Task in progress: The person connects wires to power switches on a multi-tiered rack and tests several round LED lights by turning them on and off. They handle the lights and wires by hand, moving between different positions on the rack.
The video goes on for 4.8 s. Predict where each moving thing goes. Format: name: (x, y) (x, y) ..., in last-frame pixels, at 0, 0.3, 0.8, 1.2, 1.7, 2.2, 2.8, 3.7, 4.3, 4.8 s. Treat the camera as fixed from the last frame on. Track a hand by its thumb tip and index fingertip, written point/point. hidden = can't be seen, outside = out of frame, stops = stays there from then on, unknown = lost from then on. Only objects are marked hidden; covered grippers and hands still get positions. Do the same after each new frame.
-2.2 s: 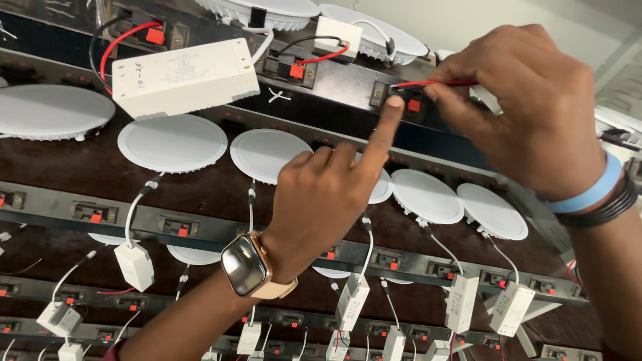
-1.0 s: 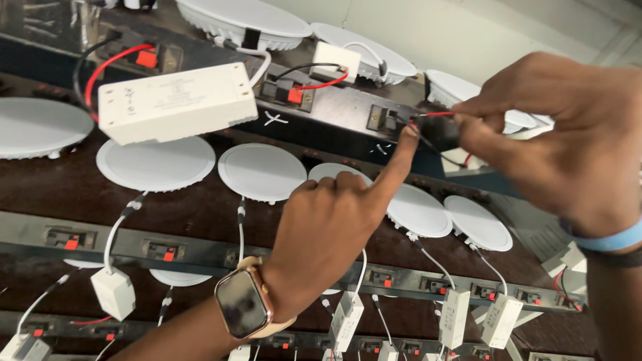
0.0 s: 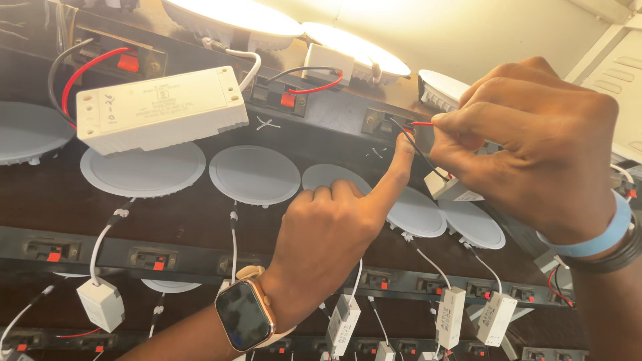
white LED driver box with red and black wires: (449, 186) (444, 186) (462, 183) (529, 160) (461, 190) (469, 92) (443, 106) stops
white LED driver box with red and black wires: hidden hidden hidden hidden (594, 244) (594, 244) (594, 244) (594, 244) (598, 226) outside
left hand: (347, 197)/(403, 139) (350, 196)/(404, 138) (351, 214)/(366, 171) (358, 198)/(349, 189) (345, 192)/(337, 188) (345, 196)/(334, 189) (367, 245)/(350, 224) (449, 268)/(437, 260) (560, 267)/(531, 236) outside/(624, 155)
right hand: (429, 138)/(442, 130) (428, 138)/(432, 129) (445, 234)/(486, 165) (530, 158)/(544, 136) (451, 213)/(477, 167) (473, 113)/(471, 74) (474, 93)/(468, 80) (567, 91)/(549, 91) (554, 246)/(539, 214) (601, 164)/(608, 134)

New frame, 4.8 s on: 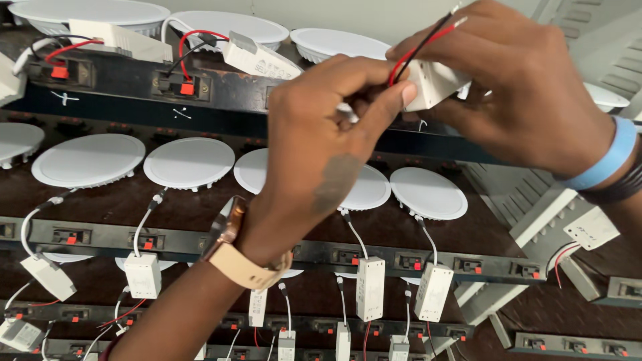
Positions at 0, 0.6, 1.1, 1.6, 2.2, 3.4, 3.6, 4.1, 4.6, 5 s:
white LED driver box with red and black wires: (433, 82) (449, 73) hidden hidden (386, 78) hidden hidden hidden hidden hidden
left hand: (413, 89)/(406, 72) (433, 80)/(424, 82) (425, 100)/(423, 98) (368, 133)/(379, 139) (299, 142)/(301, 125) (315, 167)/(318, 106) (312, 163)/(316, 105) (317, 159)/(317, 103) (316, 179)/(296, 114) (294, 171)/(285, 103)
right hand: (438, 93)/(411, 55) (449, 100)/(434, 70) (451, 99)/(431, 87) (405, 132)/(402, 117) (352, 91)/(348, 79) (320, 100)/(323, 87) (317, 104)/(300, 88) (344, 95)/(347, 87) (353, 72)/(360, 68) (330, 87)/(324, 75)

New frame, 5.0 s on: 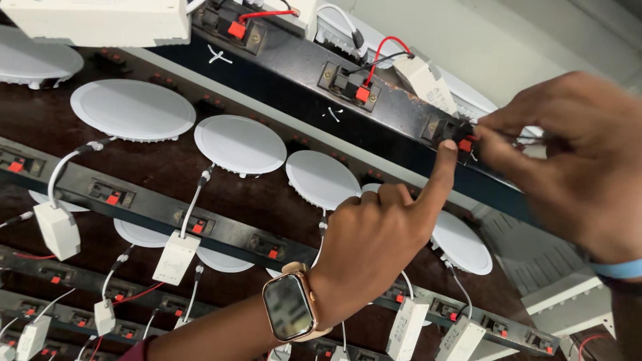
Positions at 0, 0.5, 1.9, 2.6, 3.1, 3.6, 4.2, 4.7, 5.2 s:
white LED driver box with red and black wires: hidden hidden (565, 181) (491, 166) (557, 169) stops
white LED driver box with red and black wires: (623, 320) (623, 320) (623, 320) (623, 320) (623, 320) (623, 320) (628, 321) outside outside
round white LED panel light: hidden hidden hidden (618, 192) (618, 192) (618, 192) (601, 185) (582, 170) (561, 147)
left hand: (403, 201)/(442, 139) (417, 194)/(445, 138) (495, 284)/(514, 260) (475, 163)/(461, 120) (544, 155)/(538, 122) (593, 194)/(593, 157) (613, 202)/(620, 170) (638, 204)/(632, 174) unknown
right hand: (487, 136)/(490, 123) (467, 135)/(473, 121) unknown

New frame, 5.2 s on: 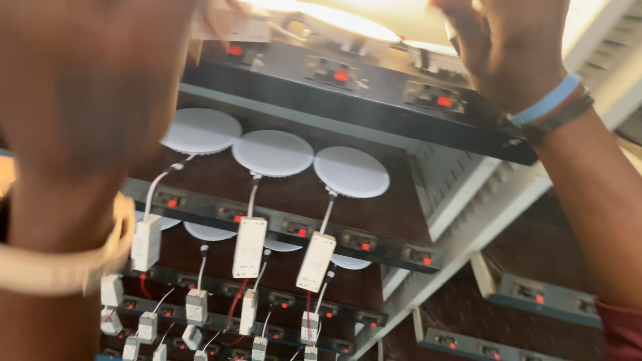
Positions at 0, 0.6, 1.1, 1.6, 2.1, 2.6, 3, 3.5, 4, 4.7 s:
white LED driver box with red and black wires: (505, 104) (435, 63) hidden hidden hidden hidden hidden hidden (414, 102) (414, 102)
white LED driver box with red and black wires: (315, 262) (315, 262) (315, 262) (315, 262) (315, 262) (315, 262) (315, 262) (315, 262) (315, 262) (334, 266)
right hand: (445, 26)/(453, 27) (412, 39)/(416, 39) (382, 51)/(388, 37) (369, 67)/(379, 50) (364, 36)/(377, 31) (369, 62)/(367, 49) (363, 61)/(366, 47) (361, 63)/(370, 52) (383, 296)/(388, 283) (343, 326)/(326, 325)

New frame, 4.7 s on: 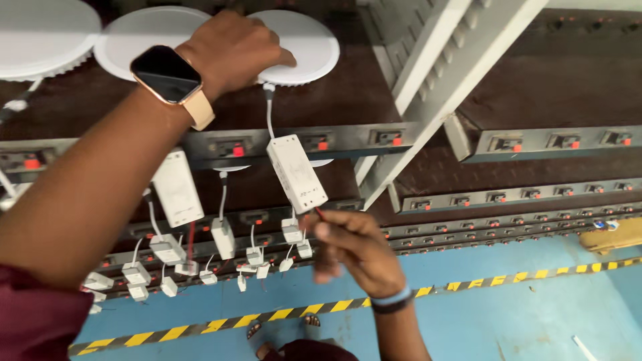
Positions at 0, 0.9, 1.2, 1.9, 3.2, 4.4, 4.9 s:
white LED driver box with red and black wires: (297, 173) (250, 142) (251, 145) (269, 157) (414, 107) (396, 116) (407, 108)
round white LED panel light: (293, 46) (342, 36) (343, 38) (333, 38) (332, 42) (336, 36) (336, 36)
left hand: (259, 67)/(289, 56) (324, 80)/(328, 56) (325, 78)/(336, 54) (339, 67)/(346, 50) (305, 63)/(309, 61) (383, 178)/(389, 172) (373, 165)/(376, 165)
right hand: (324, 228)/(306, 231) (237, 220)/(200, 184) (197, 212)/(186, 174) (213, 193)/(198, 180) (450, 118)/(455, 114) (412, 174)/(415, 163) (412, 149)/(416, 140)

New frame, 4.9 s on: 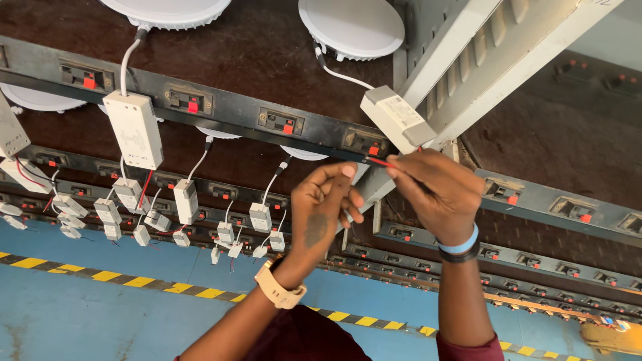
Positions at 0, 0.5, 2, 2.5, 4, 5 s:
white LED driver box with red and black wires: (133, 129) (133, 129) (133, 129) (133, 129) (133, 129) (157, 75)
round white LED panel light: (166, 7) (166, 7) (166, 7) (166, 7) outside outside
left hand: (347, 172)/(355, 175) (358, 158)/(354, 198) (378, 159)/(377, 204) (379, 160)/(380, 204) outside/(125, 15) outside
right hand: (391, 167)/(398, 158) (381, 151)/(388, 144) (398, 165)/(403, 158) (395, 164)/(399, 160) (300, 230)/(296, 214) (193, 163)/(175, 141)

